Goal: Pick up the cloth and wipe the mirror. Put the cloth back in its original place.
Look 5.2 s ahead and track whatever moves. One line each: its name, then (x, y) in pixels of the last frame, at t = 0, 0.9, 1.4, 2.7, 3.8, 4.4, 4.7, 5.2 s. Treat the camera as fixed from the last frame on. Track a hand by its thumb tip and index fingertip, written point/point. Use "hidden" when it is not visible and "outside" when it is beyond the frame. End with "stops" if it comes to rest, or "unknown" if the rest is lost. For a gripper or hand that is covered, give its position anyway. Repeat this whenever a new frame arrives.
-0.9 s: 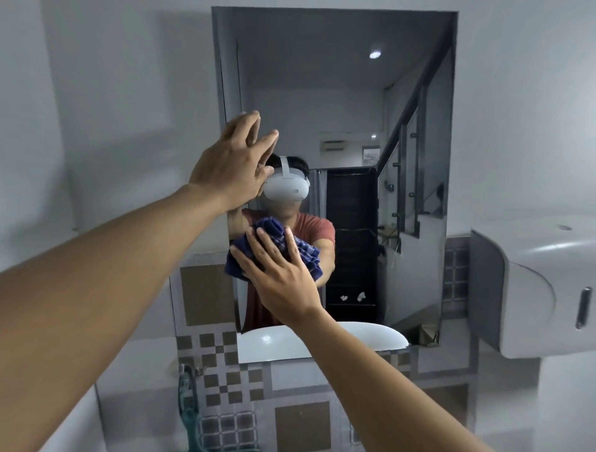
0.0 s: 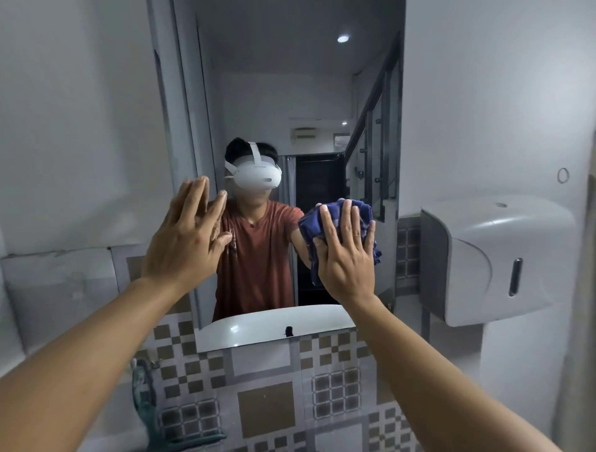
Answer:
dark blue plaid cloth: (337, 233) (338, 302) (269, 302) (175, 384) (57, 298) (65, 287) (64, 293) (60, 301)
left hand: (227, 236)/(219, 193) (230, 240)/(221, 200) (221, 232)/(220, 197) (136, 330)/(157, 308) (27, 251)/(11, 242) (24, 256)/(39, 257) (14, 277)/(39, 271) (34, 272)/(51, 248)
right hand: (322, 237)/(328, 208) (315, 312)/(328, 282) (239, 323)/(242, 291) (172, 367)/(166, 330) (96, 262)/(65, 246) (92, 267)/(87, 262) (83, 271)/(73, 260) (70, 290)/(67, 274)

